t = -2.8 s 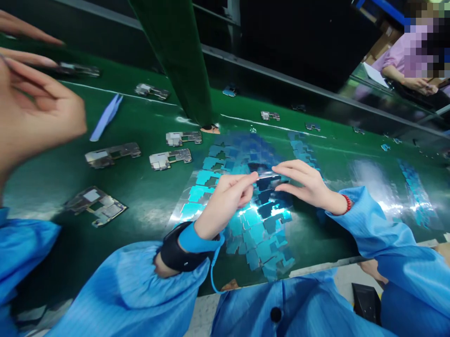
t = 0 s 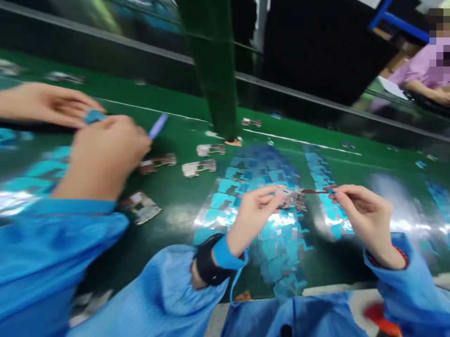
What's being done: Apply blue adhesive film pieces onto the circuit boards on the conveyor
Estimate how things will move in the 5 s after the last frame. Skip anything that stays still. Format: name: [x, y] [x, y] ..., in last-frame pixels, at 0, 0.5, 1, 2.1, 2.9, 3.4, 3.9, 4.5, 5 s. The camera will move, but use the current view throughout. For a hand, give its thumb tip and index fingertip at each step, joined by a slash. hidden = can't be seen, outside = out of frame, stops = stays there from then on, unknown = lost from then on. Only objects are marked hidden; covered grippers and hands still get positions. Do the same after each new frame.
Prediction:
phone circuit board: [292, 199] [296, 200] [307, 205] stops
blue adhesive film piece: [316, 191] [307, 206] [304, 208] stops
left hand: [288, 194]/[287, 190] [293, 205]/[292, 193] [298, 218]/[300, 199] stops
right hand: [336, 196]/[334, 195] [321, 205]/[323, 204] [320, 206]/[322, 206] stops

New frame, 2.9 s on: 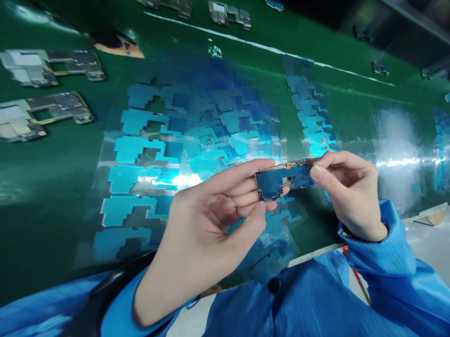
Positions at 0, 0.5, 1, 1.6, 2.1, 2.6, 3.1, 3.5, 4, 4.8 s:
phone circuit board: [285, 179] [286, 179] [285, 179] [285, 179] [285, 181] [283, 179] [279, 180] [277, 182] [305, 141] hidden
blue adhesive film piece: [285, 180] [286, 180] [285, 180] [285, 180] [285, 182] [283, 180] [279, 181] [277, 182] [305, 141] hidden
phone circuit board: [169, 6] [169, 6] [169, 6] [169, 6] [169, 6] [169, 6] [169, 6] [169, 6] [169, 6] [274, 34]
left hand: [270, 200]/[279, 165] [269, 198]/[277, 165] [273, 195]/[275, 165] [270, 195]/[277, 166] [268, 197]/[277, 165] [270, 192]/[272, 166] [271, 189]/[272, 171] [273, 188]/[272, 170] [268, 173]/[253, 146] [251, 170]/[259, 164]
right hand: [307, 172]/[316, 169] [306, 172]/[314, 169] [306, 172]/[314, 169] [305, 171]/[314, 170] [307, 174]/[314, 171] [304, 171]/[311, 171] [300, 175]/[307, 175] [308, 168]/[314, 152] [328, 135]/[327, 134] [279, 42]/[284, 37]

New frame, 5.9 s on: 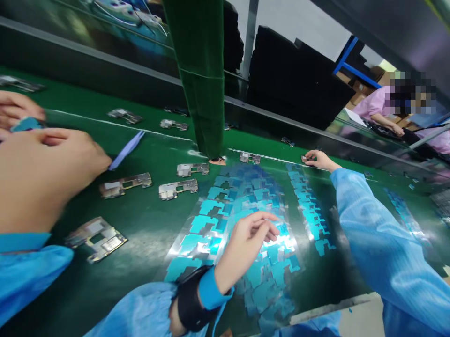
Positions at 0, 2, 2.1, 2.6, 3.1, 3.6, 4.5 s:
phone circuit board: [309, 160] [283, 230] [297, 244] [289, 232] [287, 229] [288, 222] [287, 227]
blue adhesive film piece: hidden hidden [292, 228] [289, 221] [298, 214] [290, 225] [288, 228]
left hand: [274, 223]/[278, 224] [279, 224]/[274, 230] [289, 237]/[284, 243] [281, 227]/[280, 236] [284, 228]/[281, 234] [283, 226]/[279, 215] [282, 238]/[282, 218]

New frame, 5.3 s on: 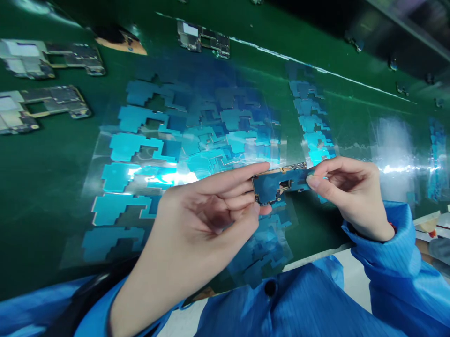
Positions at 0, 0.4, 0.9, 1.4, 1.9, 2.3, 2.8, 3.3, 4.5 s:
phone circuit board: [281, 183] [280, 182] [280, 182] [279, 182] [279, 183] [279, 182] [275, 184] [272, 185] [320, 70]
blue adhesive film piece: [281, 184] [281, 184] [281, 184] [280, 183] [280, 184] [280, 183] [276, 185] [273, 186] [320, 70]
left hand: [265, 202]/[268, 168] [263, 202]/[273, 169] [264, 203]/[273, 166] [270, 200]/[267, 170] [263, 200]/[271, 170] [269, 200]/[267, 171] [269, 190]/[265, 175] [267, 189]/[263, 179] [257, 173]/[255, 161]
right hand: [303, 183]/[311, 182] [303, 183]/[312, 182] [302, 183]/[310, 182] [302, 184]/[309, 183] [303, 182]/[308, 183] [301, 184]/[307, 183] [299, 187]/[305, 187] [295, 188]/[302, 186] [331, 69]/[326, 89]

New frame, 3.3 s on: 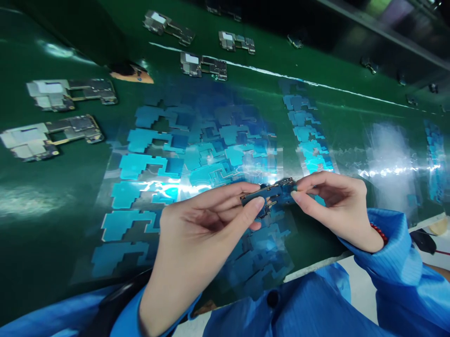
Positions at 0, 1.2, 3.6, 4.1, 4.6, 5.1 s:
phone circuit board: [269, 196] [311, 84] hidden hidden hidden hidden
blue adhesive film piece: [269, 197] [311, 84] hidden hidden hidden hidden
phone circuit board: [237, 42] [237, 42] hidden hidden hidden [205, 223]
left hand: [264, 199]/[260, 191] [252, 186]/[252, 173] unknown
right hand: [291, 197]/[297, 195] [321, 83]/[318, 100] unknown

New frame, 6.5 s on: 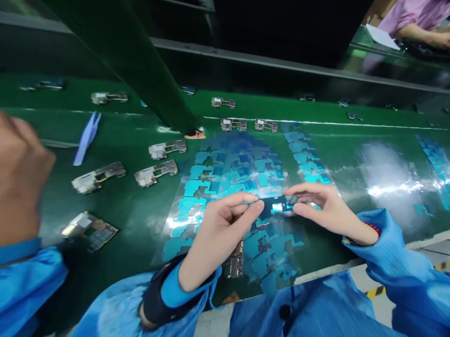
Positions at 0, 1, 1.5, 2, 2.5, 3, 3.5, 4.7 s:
phone circuit board: [236, 258] [274, 201] stops
blue adhesive film piece: [277, 205] [287, 201] [279, 201] stops
left hand: [266, 205]/[263, 210] [271, 202]/[269, 192] [269, 214]/[272, 190] [266, 215]/[270, 193] [266, 215]/[271, 191] [265, 215]/[270, 192] [266, 213]/[269, 192] [273, 209]/[269, 194]
right hand: [289, 211]/[284, 199] [303, 192]/[307, 194] [295, 195]/[300, 197] [296, 195]/[299, 197] [294, 195]/[298, 196] stops

